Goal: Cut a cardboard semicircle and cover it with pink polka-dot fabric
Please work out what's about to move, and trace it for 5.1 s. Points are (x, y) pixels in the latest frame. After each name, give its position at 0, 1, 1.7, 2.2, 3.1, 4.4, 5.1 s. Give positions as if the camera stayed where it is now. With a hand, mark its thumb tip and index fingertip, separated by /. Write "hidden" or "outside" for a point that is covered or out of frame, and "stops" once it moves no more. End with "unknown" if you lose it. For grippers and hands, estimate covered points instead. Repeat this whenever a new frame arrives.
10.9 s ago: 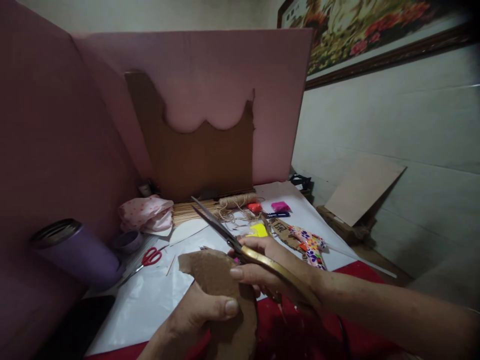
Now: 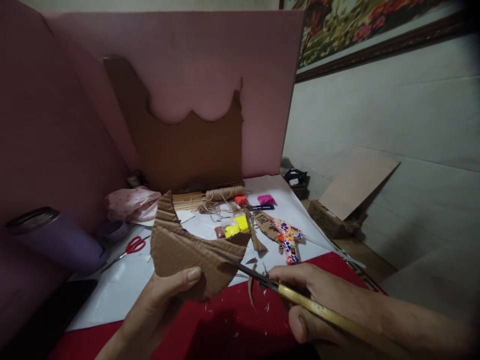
large gold-handled scissors: (279, 288) (272, 283) (270, 287) (274, 297) (266, 299) (261, 305) (257, 308)
cardboard semicircle piece: (192, 260) (188, 258) (189, 259) (191, 263) (197, 270) (205, 284) (212, 297)
left hand: (202, 266)/(202, 261) (199, 263)/(196, 270) (201, 267)/(200, 248) (201, 269)/(202, 259) (203, 279)/(208, 256) (208, 295)/(214, 265) (216, 311)/(223, 265)
right hand: (279, 341)/(285, 314) (279, 322)/(268, 303) (263, 327)/(277, 314) (269, 343)/(282, 325) (263, 348)/(261, 326) (258, 346)/(255, 319) outside/(231, 309)

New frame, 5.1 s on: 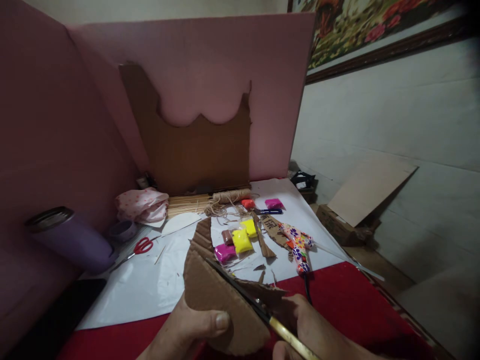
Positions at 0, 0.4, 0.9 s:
cardboard semicircle piece: (221, 304) (221, 306) (181, 274)
left hand: (226, 320)/(232, 270) (226, 320)/(234, 271) (191, 284)/(193, 284)

